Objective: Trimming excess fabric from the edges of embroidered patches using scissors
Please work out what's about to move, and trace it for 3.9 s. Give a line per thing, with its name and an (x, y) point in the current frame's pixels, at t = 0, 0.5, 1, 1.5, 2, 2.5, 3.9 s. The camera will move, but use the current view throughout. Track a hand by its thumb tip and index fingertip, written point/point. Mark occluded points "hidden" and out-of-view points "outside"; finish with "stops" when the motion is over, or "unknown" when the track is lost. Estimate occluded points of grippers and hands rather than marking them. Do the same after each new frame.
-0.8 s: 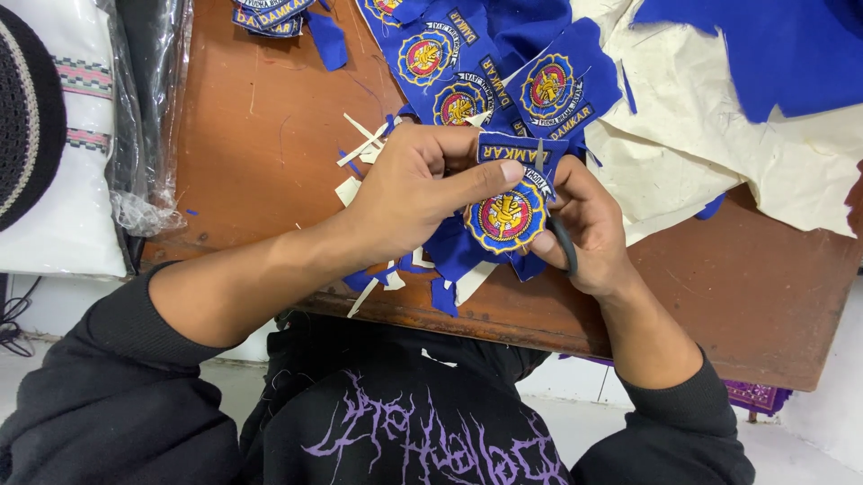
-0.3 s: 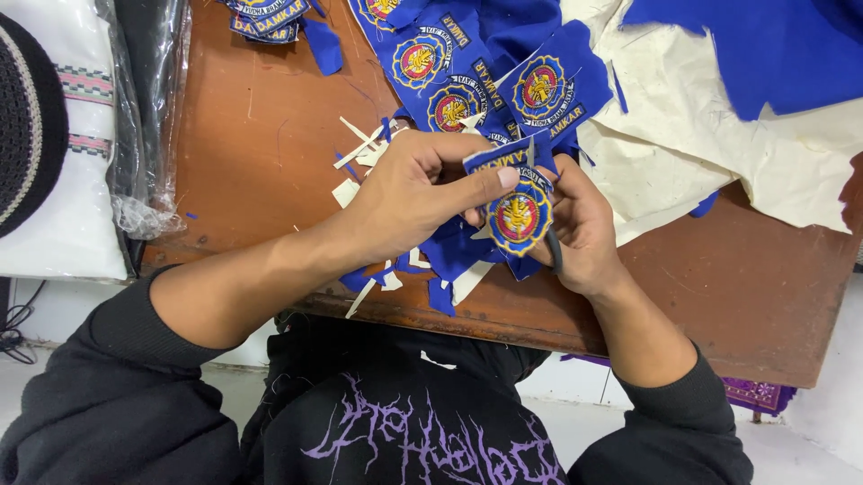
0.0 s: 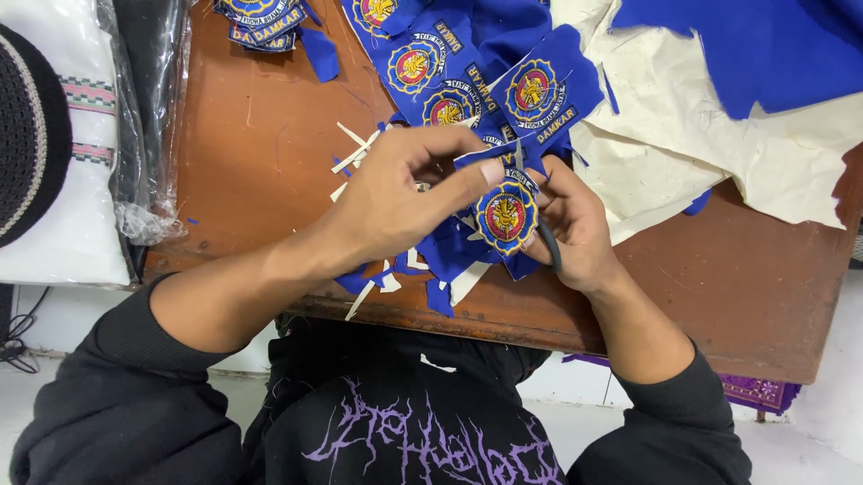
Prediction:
blue embroidered DAMKAR patch: (503, 198) (529, 195) (544, 178) (523, 133) (504, 138) (506, 141) (502, 120)
black-handled scissors: (534, 209) (537, 220) (528, 212) (529, 186) (582, 168) (546, 175) (587, 112)
left hand: (500, 164)/(479, 192) (499, 174)/(487, 187) (506, 181)/(481, 210) (482, 127)/(464, 147) (476, 116)/(480, 113) (488, 138)/(487, 123) (478, 106)/(477, 118)
right hand: (518, 236)/(511, 182) (513, 237)/(510, 182) (527, 234)/(524, 247) (533, 212)/(505, 152) (556, 209)/(563, 137) (517, 194)/(555, 147) (570, 129)/(600, 119)

